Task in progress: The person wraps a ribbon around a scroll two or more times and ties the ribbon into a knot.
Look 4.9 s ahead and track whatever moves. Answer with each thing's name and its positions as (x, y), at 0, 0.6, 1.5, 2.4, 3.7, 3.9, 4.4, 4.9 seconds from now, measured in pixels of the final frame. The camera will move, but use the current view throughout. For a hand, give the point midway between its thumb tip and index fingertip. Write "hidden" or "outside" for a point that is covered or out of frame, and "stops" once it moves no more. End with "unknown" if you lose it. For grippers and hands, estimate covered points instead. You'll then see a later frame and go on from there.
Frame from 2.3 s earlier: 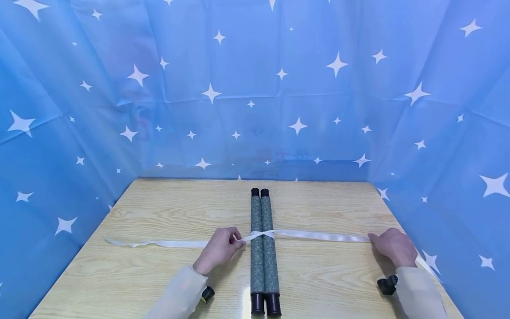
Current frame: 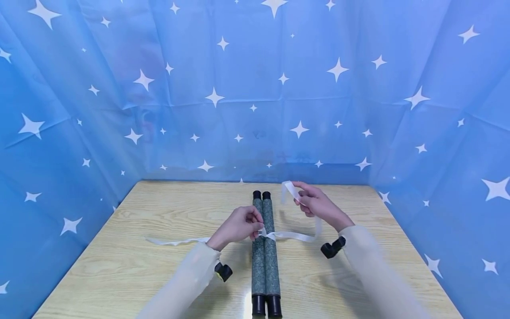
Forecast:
white satin ribbon: (269, 235) (268, 234) (263, 231) (258, 227) (263, 228) (263, 228) (262, 230) (269, 231)
left hand: (269, 225) (268, 224) (268, 219) (261, 212) (247, 230) (248, 232) (264, 234) (279, 237)
right hand: (300, 187) (269, 190) (268, 221) (266, 228) (270, 228) (270, 228) (271, 228) (274, 226)

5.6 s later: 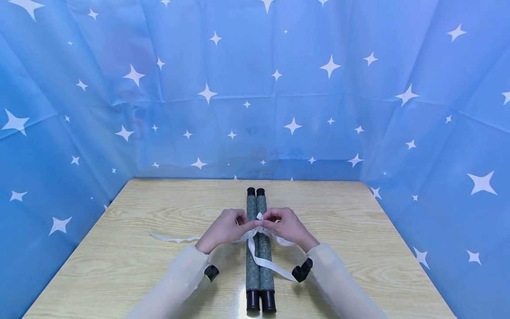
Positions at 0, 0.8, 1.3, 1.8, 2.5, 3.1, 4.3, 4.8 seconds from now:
left hand: (260, 228) (262, 218) (262, 217) (261, 218) (258, 216) (255, 216) (245, 221) (252, 207)
right hand: (265, 224) (261, 224) (262, 238) (260, 260) (286, 268) (317, 269) (343, 265) (322, 235)

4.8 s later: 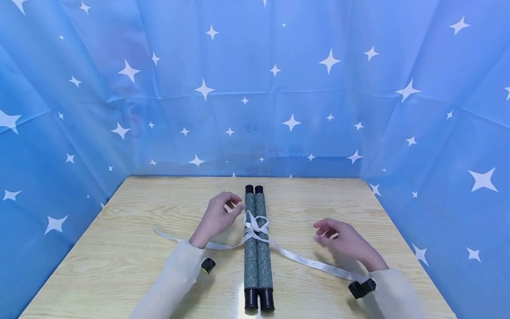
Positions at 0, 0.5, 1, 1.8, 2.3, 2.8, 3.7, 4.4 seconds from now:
white satin ribbon: (254, 229) (260, 231) (263, 230) (265, 228) (263, 228) (262, 230) (256, 226) (257, 223)
left hand: (250, 205) (273, 231) (271, 239) (269, 231) (269, 221) (269, 223) (259, 214) (249, 211)
right hand: (321, 234) (291, 221) (272, 216) (271, 219) (270, 224) (268, 226) (268, 228) (282, 218)

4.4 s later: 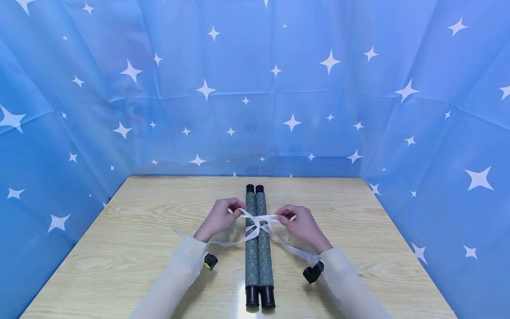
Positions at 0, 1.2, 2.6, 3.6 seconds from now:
left hand: (250, 210) (242, 211) (234, 224) (241, 208)
right hand: (283, 217) (314, 216) (323, 222) (315, 205)

